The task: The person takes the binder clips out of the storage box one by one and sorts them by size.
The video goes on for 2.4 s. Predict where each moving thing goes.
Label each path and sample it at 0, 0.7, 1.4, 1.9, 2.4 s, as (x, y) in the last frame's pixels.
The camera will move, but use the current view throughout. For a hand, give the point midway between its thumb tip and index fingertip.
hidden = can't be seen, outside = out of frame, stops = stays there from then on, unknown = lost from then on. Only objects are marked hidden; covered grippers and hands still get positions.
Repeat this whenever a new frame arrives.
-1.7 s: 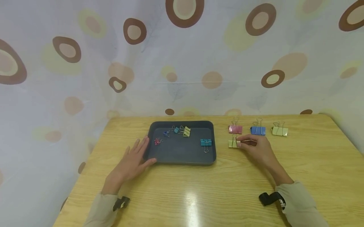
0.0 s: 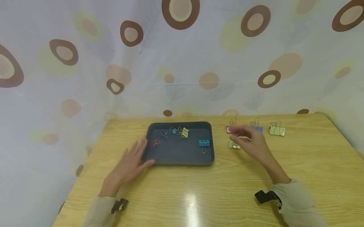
right hand: (233, 133) (206, 132) (191, 132) (187, 131) (186, 134)

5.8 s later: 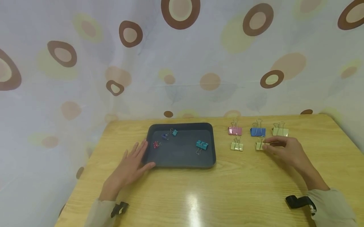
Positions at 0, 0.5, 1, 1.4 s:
right hand: (264, 144) (265, 145) (272, 137) (262, 135)

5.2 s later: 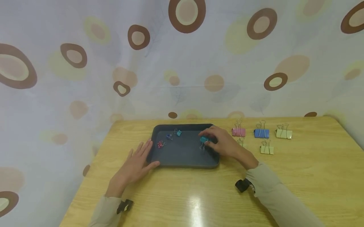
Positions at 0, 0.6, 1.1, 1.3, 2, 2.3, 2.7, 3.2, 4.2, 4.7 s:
medium teal binder clip: (205, 140) (217, 138) (235, 140) (240, 140) (249, 139) (256, 140) (267, 143) (282, 146) (288, 152) (288, 152)
right hand: (205, 139) (216, 138) (231, 140) (234, 140) (243, 140) (253, 139) (268, 140) (283, 143) (290, 149) (293, 145)

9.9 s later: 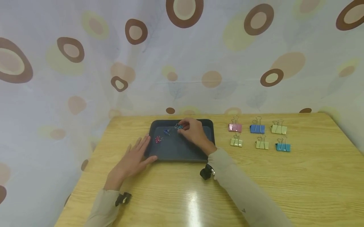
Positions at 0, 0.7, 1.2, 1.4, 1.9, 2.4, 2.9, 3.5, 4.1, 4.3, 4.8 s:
small teal binder clip: (180, 127) (188, 130) (192, 135) (195, 136) (205, 141) (219, 147) (232, 151) (236, 155) stops
right hand: (183, 127) (190, 131) (195, 135) (197, 137) (208, 141) (223, 145) (235, 150) (240, 153) (242, 148) (238, 146) (217, 145)

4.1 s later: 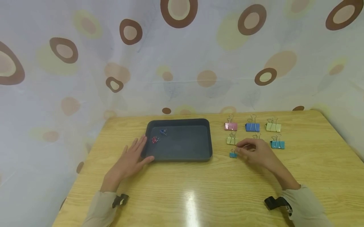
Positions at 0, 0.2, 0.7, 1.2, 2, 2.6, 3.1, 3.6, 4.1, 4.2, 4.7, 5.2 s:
small blue binder clip: (163, 131) (163, 131) (163, 131) (163, 131) (163, 131) (163, 130) (165, 132) (173, 132) (179, 131) (182, 130) (190, 131) (196, 135)
right hand: (238, 147) (234, 144) (213, 144) (193, 139) (174, 131) (168, 130) (169, 132) (177, 131) (183, 130) (185, 131) (193, 132) (200, 135)

